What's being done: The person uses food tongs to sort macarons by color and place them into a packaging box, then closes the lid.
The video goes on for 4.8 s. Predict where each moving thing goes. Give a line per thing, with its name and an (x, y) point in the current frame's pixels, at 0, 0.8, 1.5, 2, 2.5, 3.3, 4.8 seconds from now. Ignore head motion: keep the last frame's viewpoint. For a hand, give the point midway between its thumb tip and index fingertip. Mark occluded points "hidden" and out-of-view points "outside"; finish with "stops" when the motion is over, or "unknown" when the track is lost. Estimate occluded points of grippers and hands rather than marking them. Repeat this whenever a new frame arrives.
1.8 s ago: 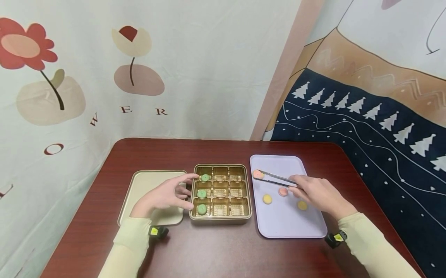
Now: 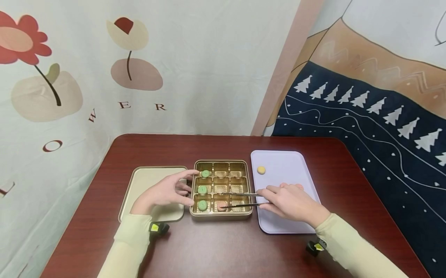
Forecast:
metal food tongs: (247, 199) (247, 199) (262, 187) (282, 186) (297, 191) (306, 192) (303, 192)
right hand: (253, 201) (254, 201) (268, 193) (287, 194) (301, 198) (311, 200) (308, 200)

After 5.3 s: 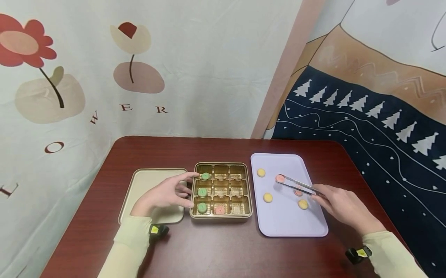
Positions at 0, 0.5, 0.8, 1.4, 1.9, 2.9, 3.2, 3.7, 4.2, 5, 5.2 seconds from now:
metal food tongs: (300, 187) (297, 183) (291, 183) (266, 183) (245, 184) (243, 186) (244, 186) (253, 186) (268, 187) (296, 192) (305, 194)
pink macaron: (280, 178) (276, 175) (270, 176) (243, 177) (223, 182) (219, 190) stops
right hand: (305, 195) (302, 192) (295, 192) (271, 188) (251, 188) (249, 189) (250, 189) (259, 191) (272, 192) (299, 199) (309, 201)

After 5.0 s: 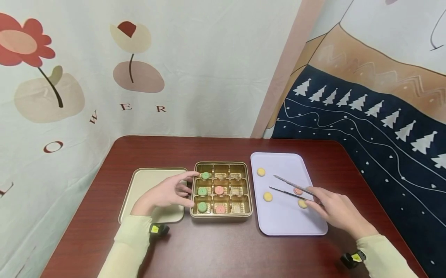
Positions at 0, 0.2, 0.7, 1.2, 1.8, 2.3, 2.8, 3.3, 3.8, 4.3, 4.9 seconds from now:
metal food tongs: (295, 191) (305, 194) (315, 197) (317, 197) (316, 197) (316, 197) (316, 195) (315, 189) (311, 185) (299, 180) (276, 175)
pink macaron: (298, 191) (298, 191) (298, 191) (298, 189) (297, 187) (297, 187) (297, 185) (296, 178) (291, 175) (279, 170) (255, 166)
right hand: (299, 198) (309, 200) (320, 203) (322, 205) (320, 206) (320, 206) (320, 204) (320, 198) (315, 194) (304, 187) (279, 180)

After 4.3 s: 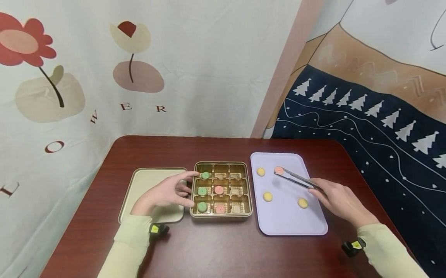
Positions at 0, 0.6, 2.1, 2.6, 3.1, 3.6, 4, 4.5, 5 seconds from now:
metal food tongs: (299, 180) (276, 174) (241, 173) (240, 173) (249, 172) (263, 173) (275, 176) stops
pink macaron: (279, 170) (255, 166) (221, 175) stops
right hand: (303, 187) (279, 180) (246, 177) (246, 177) (254, 176) (267, 178) (278, 181) (281, 183) (282, 184)

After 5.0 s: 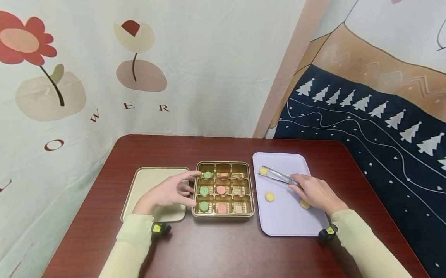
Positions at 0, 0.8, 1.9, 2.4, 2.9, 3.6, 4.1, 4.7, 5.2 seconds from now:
metal food tongs: (281, 178) (280, 178) (280, 173) (274, 175) (269, 186) (266, 204) (266, 206) (267, 204) (270, 202)
yellow macaron: (263, 171) (262, 171) (260, 163) (253, 167) (248, 179) (243, 199) (243, 201) (241, 206) (241, 206)
right hand: (284, 184) (283, 186) (282, 180) (278, 184) (275, 193) (272, 209) (272, 211) (273, 209) (276, 208)

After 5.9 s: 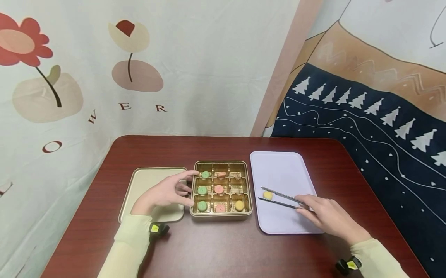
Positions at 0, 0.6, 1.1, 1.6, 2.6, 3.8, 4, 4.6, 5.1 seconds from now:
metal food tongs: (285, 201) (288, 200) (288, 200) (288, 200) (288, 202) (289, 188) (288, 188) (273, 186) (261, 186)
yellow macaron: (268, 195) (268, 195) (268, 194) (267, 194) (268, 195) (268, 179) (267, 179) (251, 179) (239, 181)
right hand: (290, 207) (293, 208) (293, 207) (293, 207) (292, 208) (294, 197) (293, 196) (279, 194) (266, 192)

